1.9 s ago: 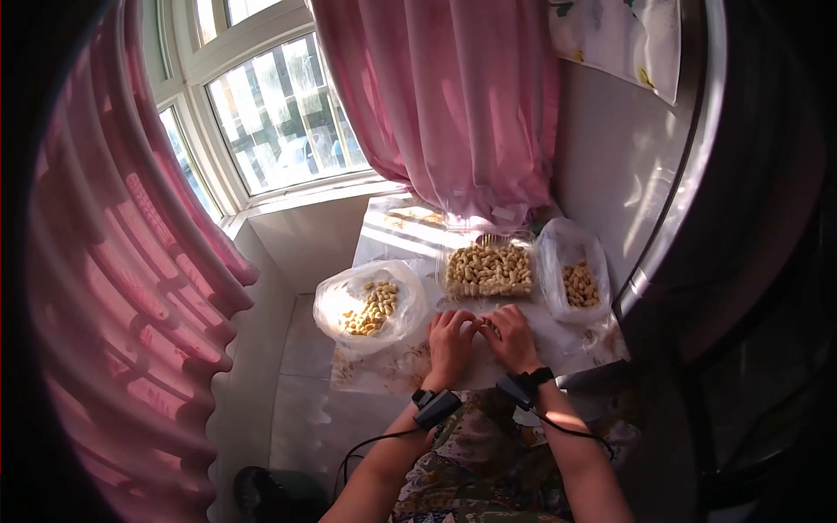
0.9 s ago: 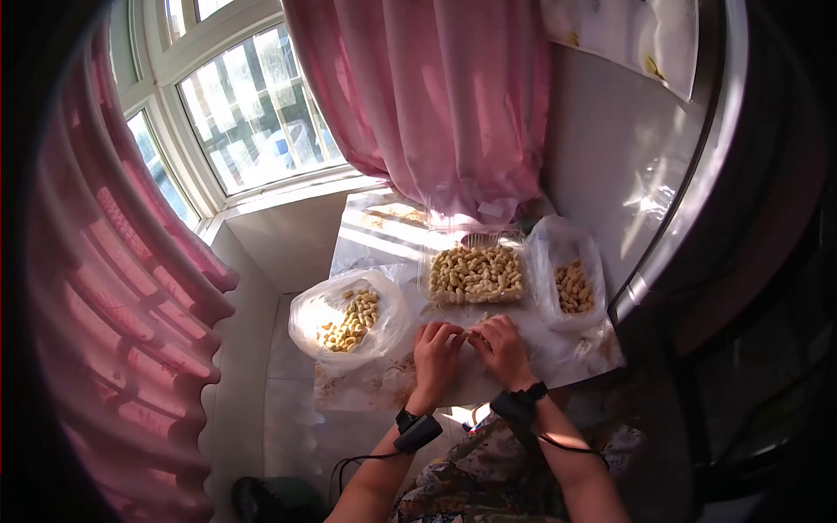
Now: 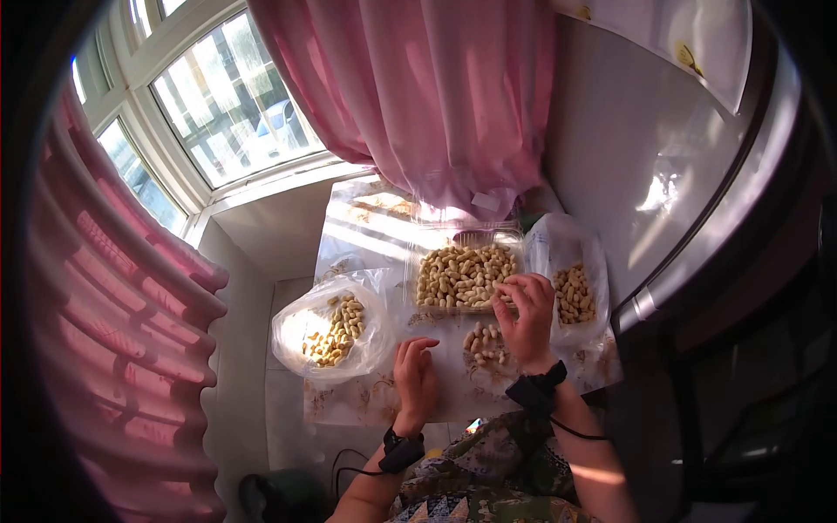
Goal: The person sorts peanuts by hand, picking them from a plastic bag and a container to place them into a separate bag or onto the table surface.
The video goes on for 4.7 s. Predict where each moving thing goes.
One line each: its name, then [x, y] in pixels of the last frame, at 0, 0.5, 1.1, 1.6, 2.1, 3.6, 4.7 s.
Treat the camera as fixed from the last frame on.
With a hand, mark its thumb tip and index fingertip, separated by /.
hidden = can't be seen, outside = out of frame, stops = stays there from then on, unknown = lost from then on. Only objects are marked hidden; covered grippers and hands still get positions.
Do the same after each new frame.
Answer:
peanut in shell: hidden [483, 356] [468, 353] [472, 347] [443, 293] hidden hidden
left hand: [424, 356]/[433, 344] [435, 357]/[438, 348] [458, 355]/[457, 346] [464, 349]/[462, 343] [440, 293]/[439, 291] [472, 355]/[474, 337] unknown
right hand: [498, 298]/[502, 288] [481, 361]/[493, 351] [481, 365]/[488, 357] [481, 366]/[486, 349] [483, 363]/[489, 350] [487, 357]/[490, 330] [493, 353]/[494, 344]

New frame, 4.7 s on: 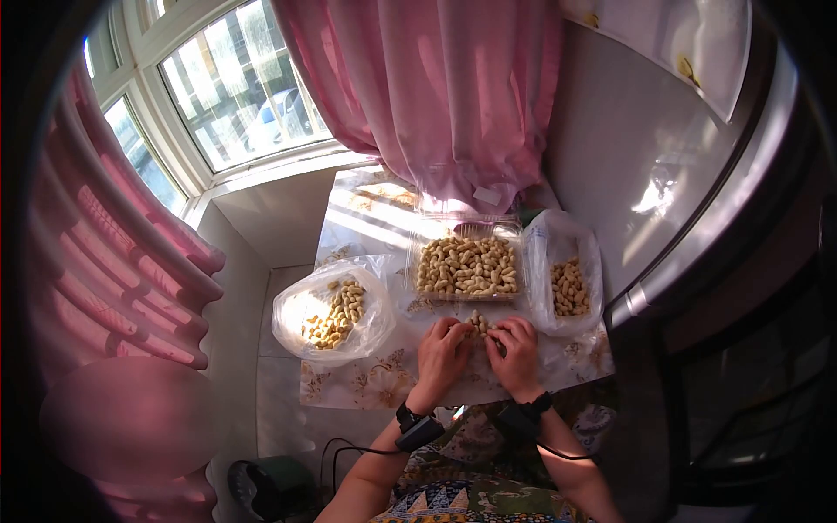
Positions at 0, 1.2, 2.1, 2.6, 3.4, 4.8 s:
right hand: [490, 340]/[491, 332] [488, 342]/[489, 332] [481, 346]/[481, 326] [480, 341]/[484, 331] [502, 327]/[506, 313] [484, 355]/[485, 333]

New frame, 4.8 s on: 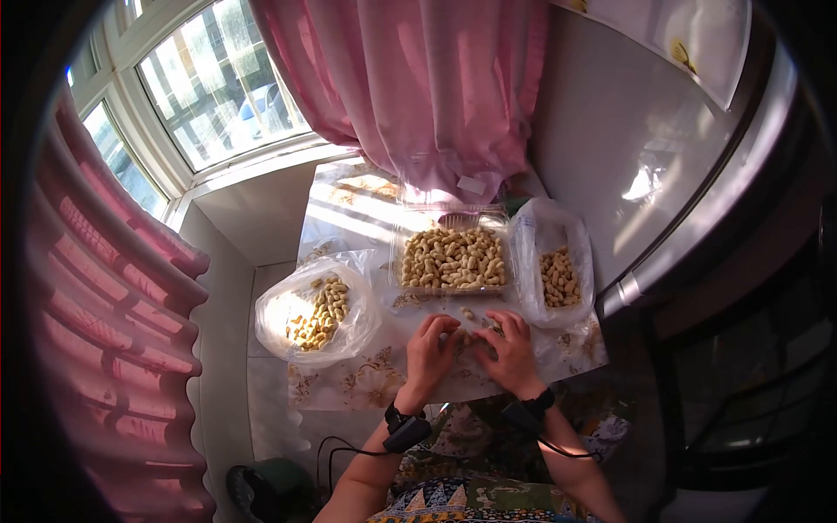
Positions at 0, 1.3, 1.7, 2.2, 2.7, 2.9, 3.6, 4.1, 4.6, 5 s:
peanut in shell: [468, 339] [548, 310] [559, 301] [561, 310] hidden hidden hidden hidden hidden hidden
peanut in shell: hidden hidden hidden hidden [471, 341] [458, 333] [465, 333] [482, 313] [564, 287] hidden
right hand: [474, 351]/[473, 328] [546, 317]/[555, 312] [560, 307]/[568, 301] [560, 314]/[569, 312] [477, 347]/[479, 338] [466, 343]/[467, 331] [470, 339]/[472, 327] [481, 315]/[485, 307] [562, 298]/[570, 287] [518, 341]/[521, 327]

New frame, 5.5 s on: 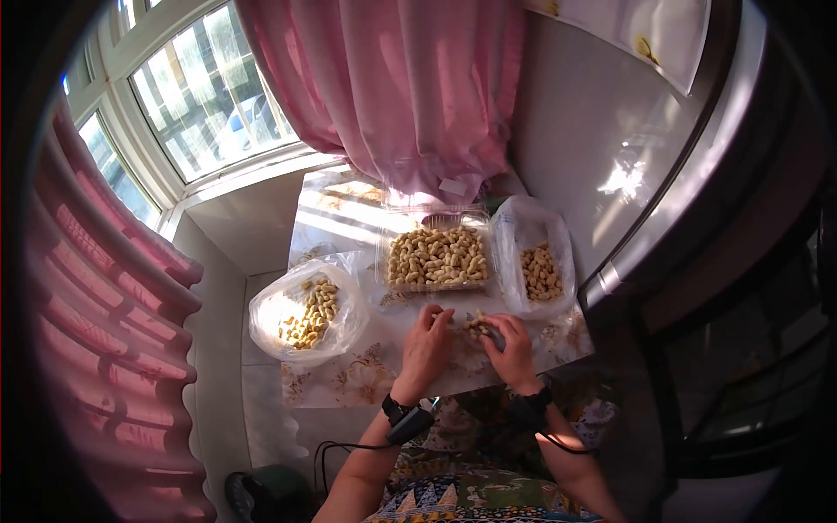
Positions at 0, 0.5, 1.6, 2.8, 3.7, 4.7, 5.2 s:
peanut in shell: [447, 314] [463, 333] hidden hidden hidden hidden hidden
peanut in shell: hidden hidden hidden [485, 308] [469, 285] hidden hidden
left hand: [447, 333]/[450, 313] [456, 338]/[455, 327] [454, 333]/[453, 327] [452, 333]/[453, 326] [452, 334]/[454, 327] [466, 334]/[463, 321] [463, 327]/[462, 322]
right hand: [484, 338]/[488, 319] [474, 346]/[472, 331] [520, 313]/[528, 305] [485, 315]/[480, 306] [471, 292]/[468, 278] [482, 341]/[486, 321] [485, 329]/[488, 325]

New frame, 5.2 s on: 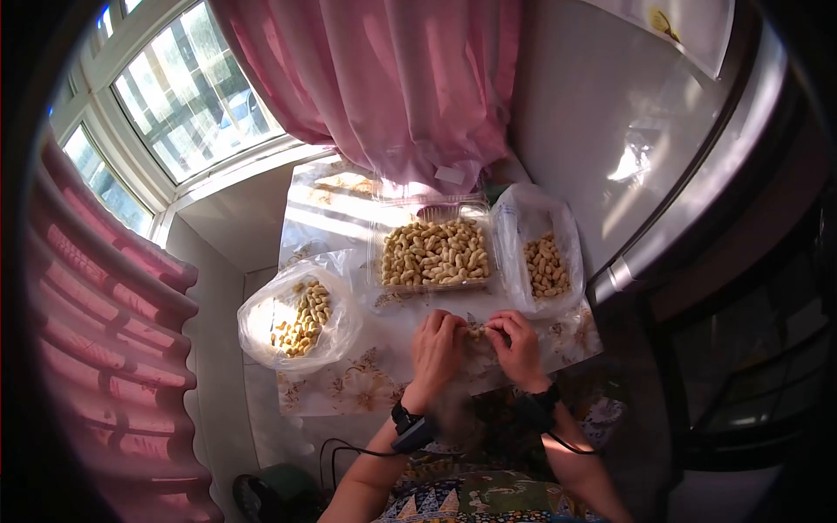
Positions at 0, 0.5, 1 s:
peanut in shell: [483, 329] [487, 327] [502, 324]

